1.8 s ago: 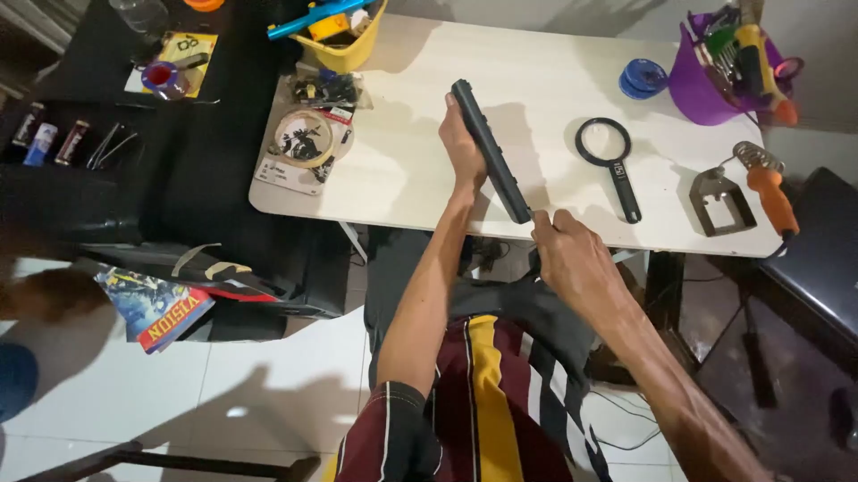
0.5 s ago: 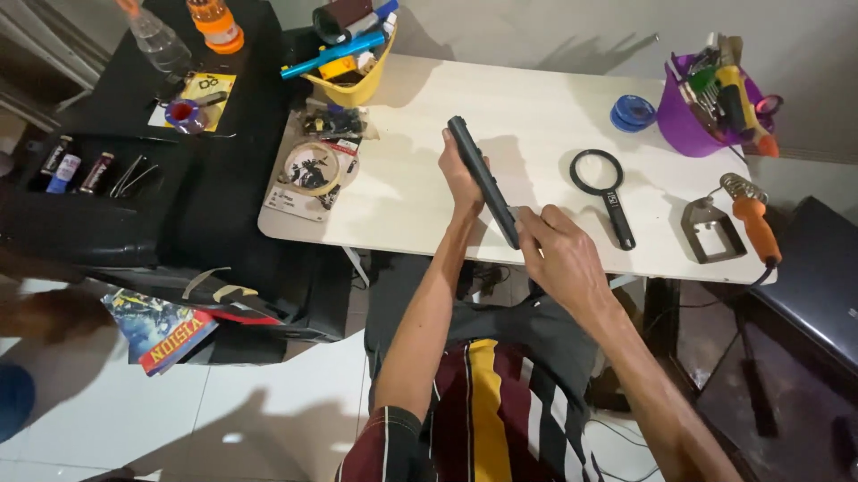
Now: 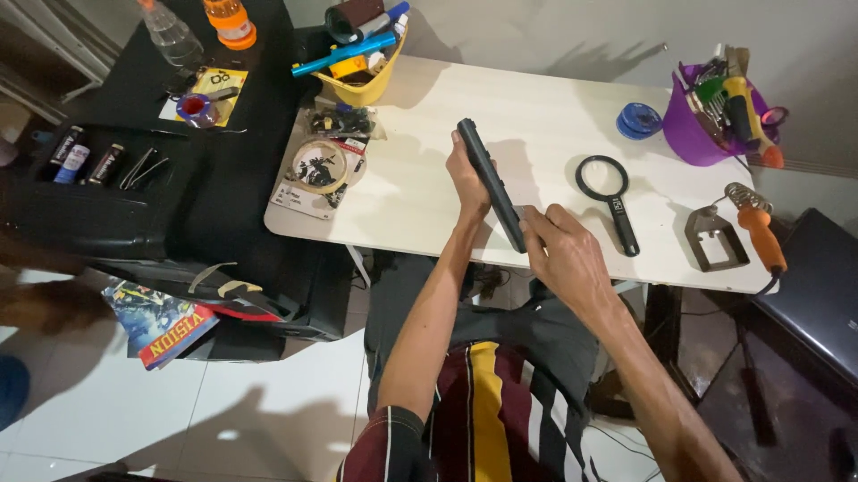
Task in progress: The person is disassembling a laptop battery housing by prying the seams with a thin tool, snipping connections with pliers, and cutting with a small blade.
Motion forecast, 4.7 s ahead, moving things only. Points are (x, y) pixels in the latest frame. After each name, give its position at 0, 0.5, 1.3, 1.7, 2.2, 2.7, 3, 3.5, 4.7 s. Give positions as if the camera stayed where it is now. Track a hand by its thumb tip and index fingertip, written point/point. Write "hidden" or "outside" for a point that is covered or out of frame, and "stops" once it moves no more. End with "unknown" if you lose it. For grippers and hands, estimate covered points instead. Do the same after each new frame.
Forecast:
small thin metal blade: (521, 212) (518, 211) hidden hidden (579, 235) hidden hidden hidden hidden
right hand: (527, 223)/(522, 213) (522, 220)/(521, 213) (537, 240)/(535, 233) (531, 270)/(538, 259) (572, 250)/(580, 235) (516, 217)/(516, 208) (514, 214)/(511, 200) stops

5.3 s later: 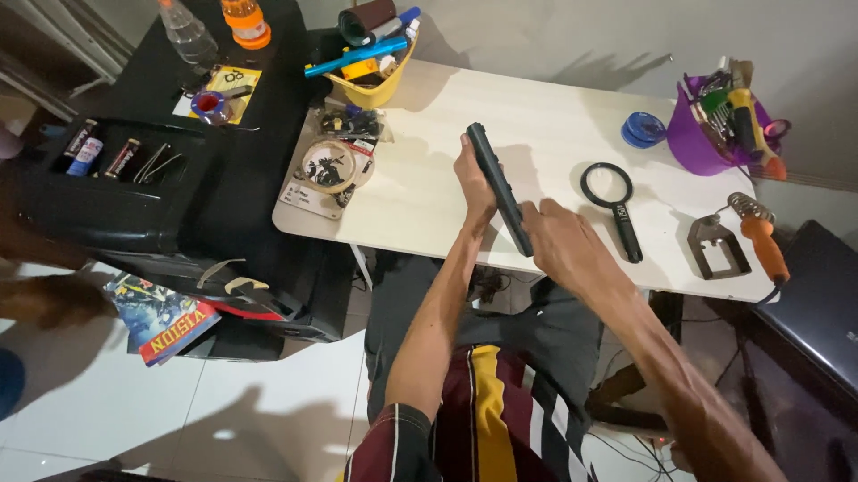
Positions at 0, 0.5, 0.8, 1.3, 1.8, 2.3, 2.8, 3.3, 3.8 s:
small thin metal blade: hidden (529, 211) (525, 208) (520, 207) (521, 211) (528, 215) (535, 218) (542, 222) (523, 210)
right hand: (529, 223)/(537, 221) (530, 227)/(535, 213) (531, 223)/(540, 225) (528, 213)/(539, 221) (529, 219)/(538, 230) (532, 234)/(541, 247) (545, 306)/(545, 309) (541, 230)/(547, 238) (525, 219)/(532, 227)

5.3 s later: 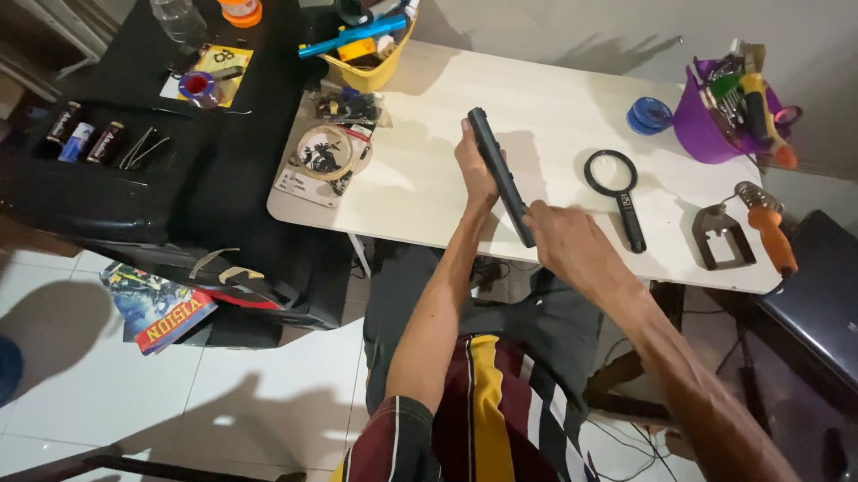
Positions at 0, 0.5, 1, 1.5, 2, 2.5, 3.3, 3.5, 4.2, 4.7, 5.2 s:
small thin metal blade: (526, 212) (552, 237) (578, 263) (531, 208) (526, 205) (524, 203) (525, 204) (523, 204) (526, 208) (529, 207) (533, 207)
left hand: (483, 127)/(497, 148) (511, 141)/(505, 144) (460, 120)/(485, 141) (463, 114)/(483, 142) (462, 117)/(486, 142) (462, 121)/(489, 141) (460, 116)/(486, 140) (461, 119)/(486, 143) (470, 113)/(489, 140) (465, 109)/(484, 134) (464, 112)/(481, 135)
right hand: (533, 225)/(542, 238) (533, 232)/(542, 247) (577, 281)/(584, 287) (531, 218)/(541, 230) (527, 215)/(539, 228) (526, 214)/(537, 227) (528, 213)/(538, 229) (524, 213)/(537, 228) (532, 225)/(541, 234) (547, 297)/(548, 298) (530, 216)/(542, 232)

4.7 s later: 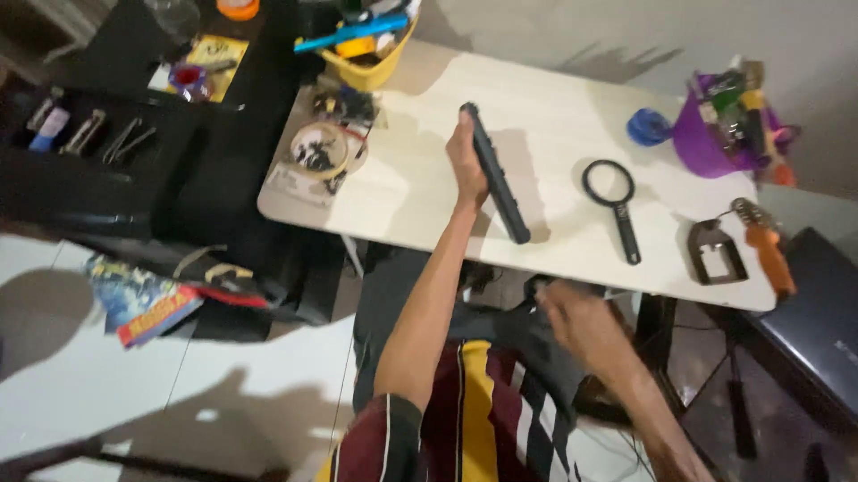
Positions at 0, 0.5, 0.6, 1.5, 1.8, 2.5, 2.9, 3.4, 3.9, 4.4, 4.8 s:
small thin metal blade: (528, 216) (532, 215) (528, 212) (518, 206) (518, 207) (539, 223) (551, 233) (523, 215) (518, 208) stops
right hand: (545, 307)/(545, 308) (529, 225)/(540, 242) (527, 222)/(539, 238) (521, 216)/(535, 232) (524, 218)/(534, 231) (539, 254)/(540, 261) (553, 245)/(557, 258) (527, 220)/(531, 225) (524, 219)/(524, 213) (524, 220)/(519, 204) (523, 220)/(518, 203)

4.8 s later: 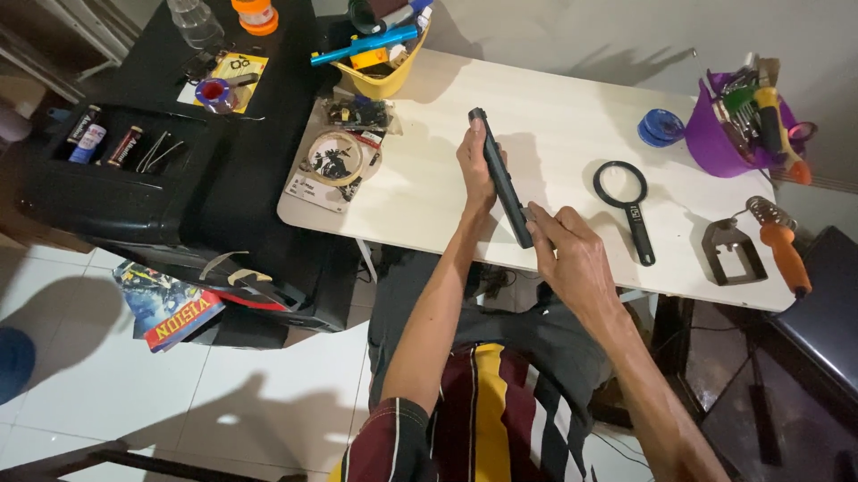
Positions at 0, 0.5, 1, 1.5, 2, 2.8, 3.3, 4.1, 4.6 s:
small thin metal blade: (527, 212) (525, 213) (525, 211) (525, 211) (525, 212) hidden hidden hidden (559, 238)
right hand: (534, 224)/(529, 207) (534, 225)/(528, 209) (531, 223)/(528, 207) (532, 224)/(527, 206) (532, 223)/(527, 208) (534, 222)/(526, 204) (534, 226)/(529, 216) (533, 241)/(529, 231) (563, 255)/(562, 235)

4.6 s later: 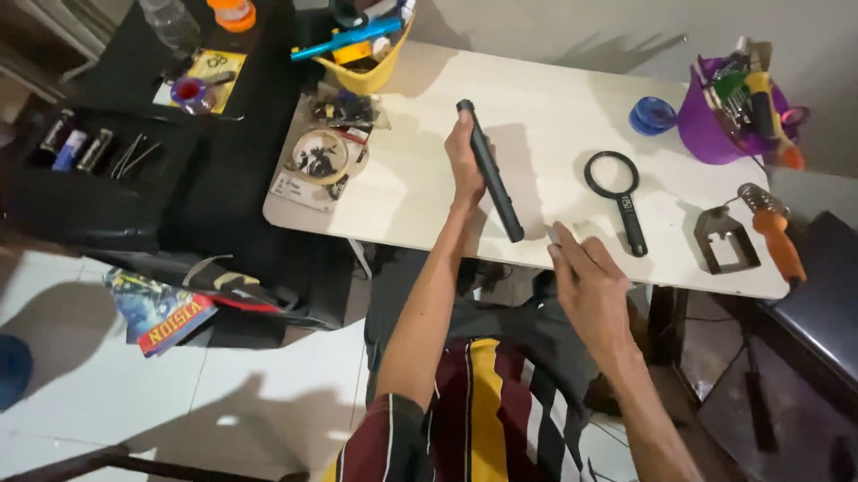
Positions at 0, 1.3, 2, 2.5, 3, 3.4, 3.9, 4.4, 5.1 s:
small thin metal blade: (551, 232) (517, 208) (516, 209) (515, 209) (516, 209) (523, 224) (532, 242) (541, 259) (520, 209)
right hand: (556, 249)/(555, 229) (521, 224)/(518, 204) (522, 224)/(519, 203) (521, 222)/(518, 202) (520, 223)/(515, 207) (521, 220)/(515, 208) (529, 252)/(527, 234) (546, 278)/(544, 259) (526, 224)/(524, 204)

